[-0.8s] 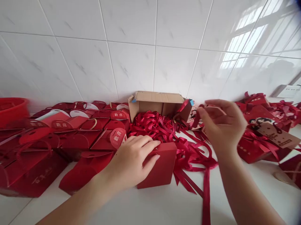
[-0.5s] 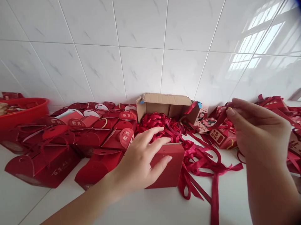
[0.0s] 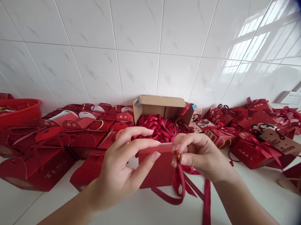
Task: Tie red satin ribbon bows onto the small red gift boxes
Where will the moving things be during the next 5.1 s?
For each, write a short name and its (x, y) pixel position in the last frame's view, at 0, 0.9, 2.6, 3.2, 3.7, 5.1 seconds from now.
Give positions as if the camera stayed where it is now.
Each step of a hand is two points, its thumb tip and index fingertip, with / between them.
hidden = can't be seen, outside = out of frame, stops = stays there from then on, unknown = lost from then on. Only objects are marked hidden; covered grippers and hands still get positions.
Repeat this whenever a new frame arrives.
small red gift box: (157, 167) (154, 167) hidden (164, 171) (164, 167) (158, 168)
red satin ribbon: (181, 181) (164, 195) hidden (217, 151) (196, 174) (161, 157)
left hand: (151, 150)/(157, 146) (149, 161)/(159, 171) unknown
right hand: (179, 162)/(180, 152) (165, 182)/(169, 172) (201, 123)/(200, 123) (221, 143)/(224, 143) (201, 182)/(198, 186) (162, 149)/(159, 153)

